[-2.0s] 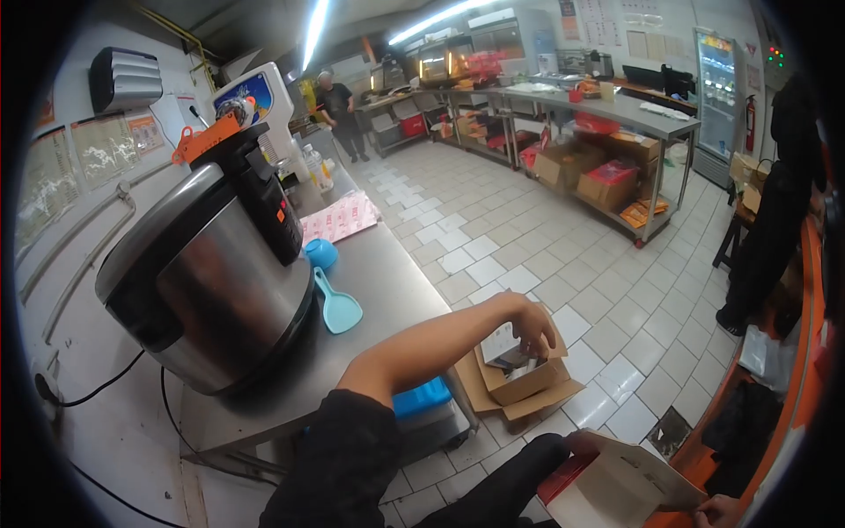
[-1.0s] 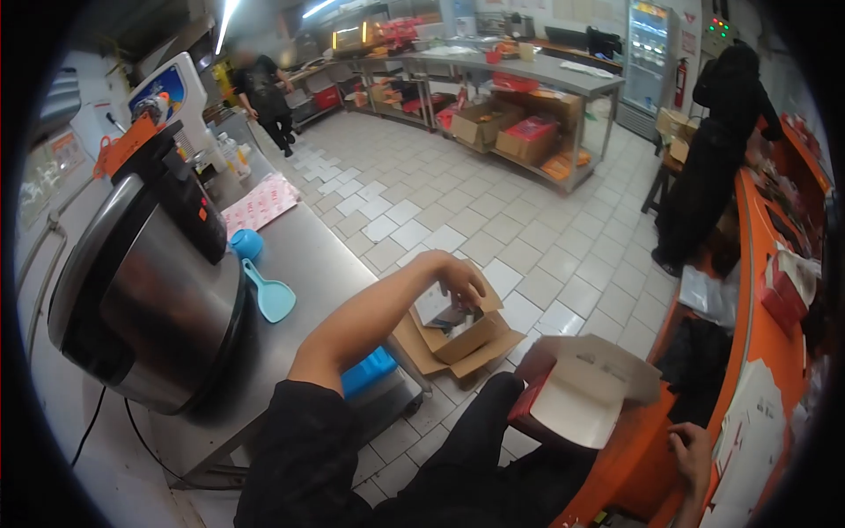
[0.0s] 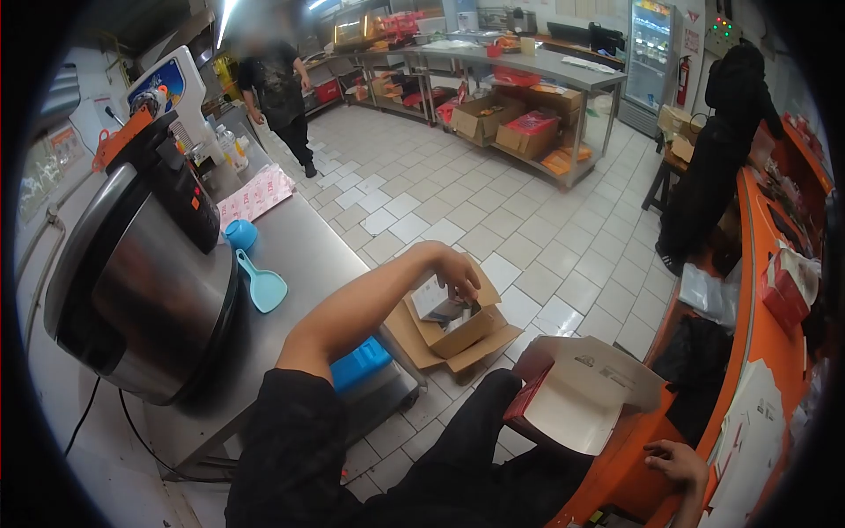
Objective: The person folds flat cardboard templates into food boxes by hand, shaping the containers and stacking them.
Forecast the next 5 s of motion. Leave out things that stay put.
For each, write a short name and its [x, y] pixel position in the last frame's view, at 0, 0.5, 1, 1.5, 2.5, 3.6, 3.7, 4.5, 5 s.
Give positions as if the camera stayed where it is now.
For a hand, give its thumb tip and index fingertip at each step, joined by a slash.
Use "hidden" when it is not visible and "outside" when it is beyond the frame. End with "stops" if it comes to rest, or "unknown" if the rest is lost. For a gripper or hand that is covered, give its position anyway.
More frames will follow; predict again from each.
left hand: [474, 301]/[479, 286] [475, 299]/[477, 282] [473, 299]/[478, 282] [473, 299]/[478, 283] [473, 296]/[477, 281] [474, 292]/[478, 277] [478, 290]/[484, 273] [454, 429]/[467, 426] [451, 434]/[466, 430]
right hand: [647, 464]/[649, 449] [644, 467]/[646, 452] [647, 468]/[649, 451] [648, 460]/[649, 449] [649, 461]/[647, 447] [646, 464]/[649, 447] [645, 466]/[649, 449] [752, 447]/[760, 443] [758, 457]/[766, 453]

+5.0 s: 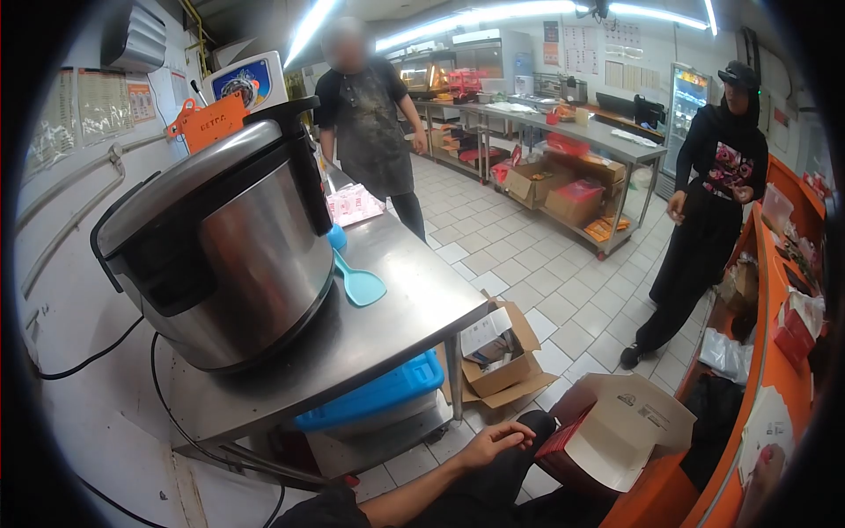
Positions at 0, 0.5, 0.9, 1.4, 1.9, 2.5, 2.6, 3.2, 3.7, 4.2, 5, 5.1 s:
red and white cardboard food box: [767, 433] [767, 433] [762, 374] [569, 344] [579, 403] [502, 408] [512, 417] [551, 404] [467, 507] [450, 493] [515, 452] [489, 461]
left hand: [519, 435]/[531, 434] [522, 425]/[533, 423] [540, 413]/[574, 398] [487, 390]/[509, 374] [468, 392]/[485, 371] [505, 404]/[513, 387] [508, 409]/[525, 397] [542, 445]/[552, 432] outside/[474, 518] outside/[473, 512] [424, 433]/[417, 406] [450, 451]/[462, 422]

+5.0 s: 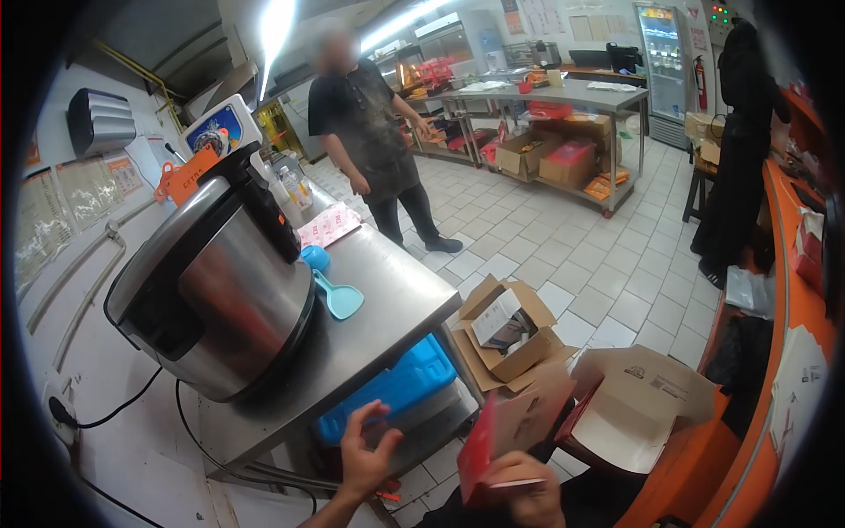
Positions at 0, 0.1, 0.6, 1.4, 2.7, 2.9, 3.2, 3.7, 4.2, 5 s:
red and white cardboard food box: [508, 442] [483, 453] [465, 484] [480, 500] [519, 434] [524, 437] [549, 426] [566, 422] [626, 447] [673, 426]
left hand: [404, 433]/[394, 408] [419, 450]/[417, 421] [416, 492]/[431, 478] outside/[449, 523] [457, 434]/[484, 416] [467, 426]/[489, 407] [505, 468]/[529, 452] [512, 485]/[533, 486] [542, 452]/[559, 448] [624, 399]/[636, 367]
right hand: [499, 482]/[503, 467] [471, 496]/[460, 496] [481, 482]/[483, 462] [450, 525]/[447, 508] [507, 506]/[523, 483] [518, 515]/[533, 492] [540, 500]/[561, 490] [619, 518]/[659, 464] [682, 464]/[668, 467] [696, 477]/[715, 461]

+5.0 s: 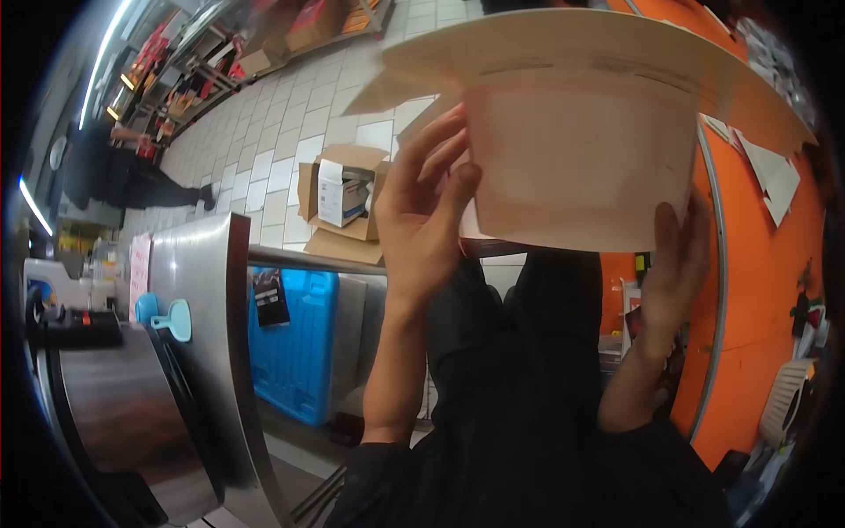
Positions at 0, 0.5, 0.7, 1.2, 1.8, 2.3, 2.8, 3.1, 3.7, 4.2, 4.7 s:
stack of folded red and white food boxes: [514, 179] [514, 179] [514, 179] [514, 179] [459, 211] [443, 216] [444, 225] [447, 237] [455, 224] [501, 200] [514, 192]
red and white cardboard food box: [578, 158] [517, 172] [519, 180] [504, 177] [524, 175] [506, 177] [530, 184] [539, 178] [525, 186] [501, 189] [515, 180]
left hand: [472, 168]/[454, 119] [436, 193]/[422, 172] [445, 196]/[434, 172] [434, 206]/[425, 185] [426, 156]/[425, 137] [416, 161]/[418, 149] [421, 164]/[419, 157] [422, 164]/[421, 157] [442, 167]/[435, 154] [421, 177]/[398, 161] [473, 261]/[476, 259]
right hand: [664, 206]/[672, 176] [591, 189]/[591, 171] [599, 207]/[600, 188] [573, 141]/[574, 139] [582, 141]/[586, 143] [449, 164]/[470, 161] [448, 173]/[471, 180] [446, 175]/[461, 175] [597, 149]/[579, 150] [585, 173]/[576, 169] [588, 238]/[583, 203]

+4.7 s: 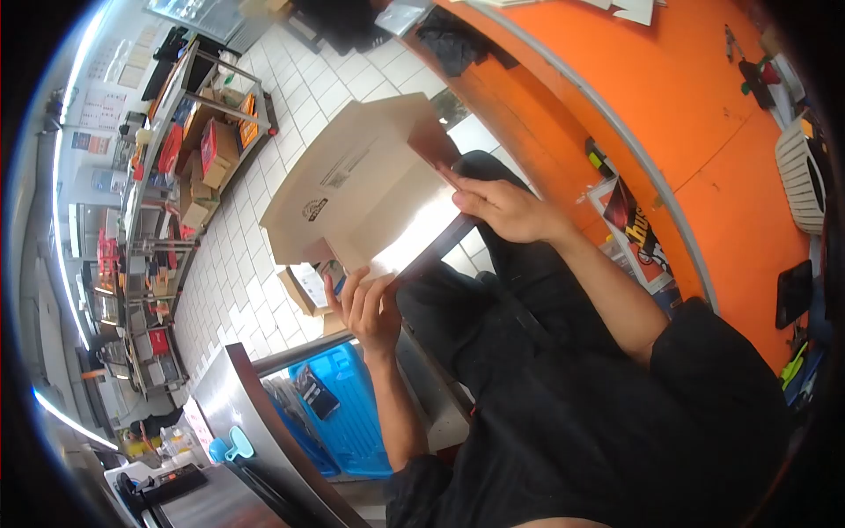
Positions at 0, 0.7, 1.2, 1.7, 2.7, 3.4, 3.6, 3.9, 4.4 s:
red and white cardboard food box: [614, 7] [614, 7] outside hidden [250, 321] [301, 339] [302, 336] [317, 312] [424, 385]
left hand: [394, 276]/[390, 275] [402, 286]/[394, 280] [370, 339]/[365, 333] [288, 370]/[262, 326] [275, 366]/[295, 357] [303, 362]/[304, 333] [304, 361]/[298, 331] [335, 355]/[328, 324] [446, 424]/[448, 402]
right hand: [458, 195]/[446, 167] [456, 5]/outside outside unknown

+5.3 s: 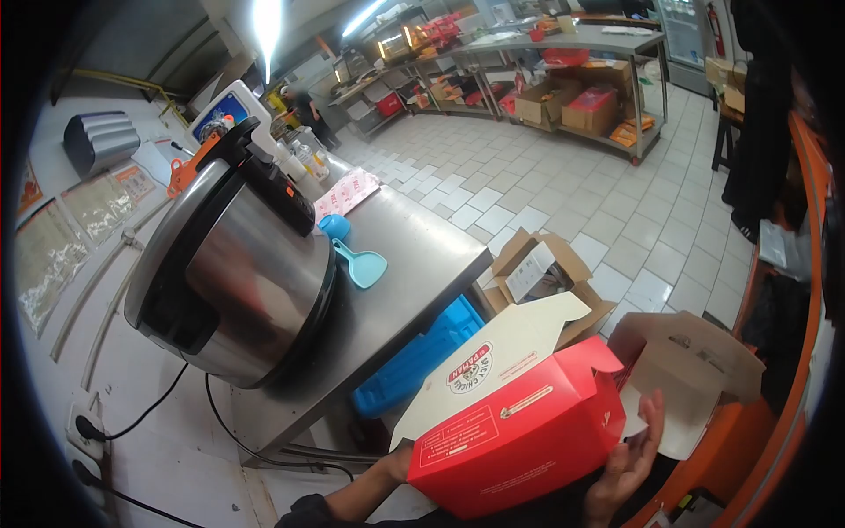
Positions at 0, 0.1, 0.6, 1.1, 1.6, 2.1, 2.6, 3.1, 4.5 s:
red and white cardboard food box: [515, 422] [518, 425] [497, 444] [536, 438] [507, 461] [526, 467] [517, 378] [533, 392] [721, 395]
left hand: [459, 460]/[469, 450] [459, 455]/[469, 445] [454, 434]/[462, 421] [457, 463]/[472, 416] [442, 486]/[452, 480] [471, 507]/[479, 503] [464, 399]/[482, 375] [509, 406]/[527, 390] [564, 358]/[581, 330]
right hand: [625, 443]/[653, 405] [625, 456]/[672, 406] [565, 501]/[620, 411] [504, 483]/[481, 475] [473, 494]/[469, 473] [472, 496]/[475, 481] [495, 469]/[499, 447] [534, 443]/[552, 422] [724, 452]/[752, 430]

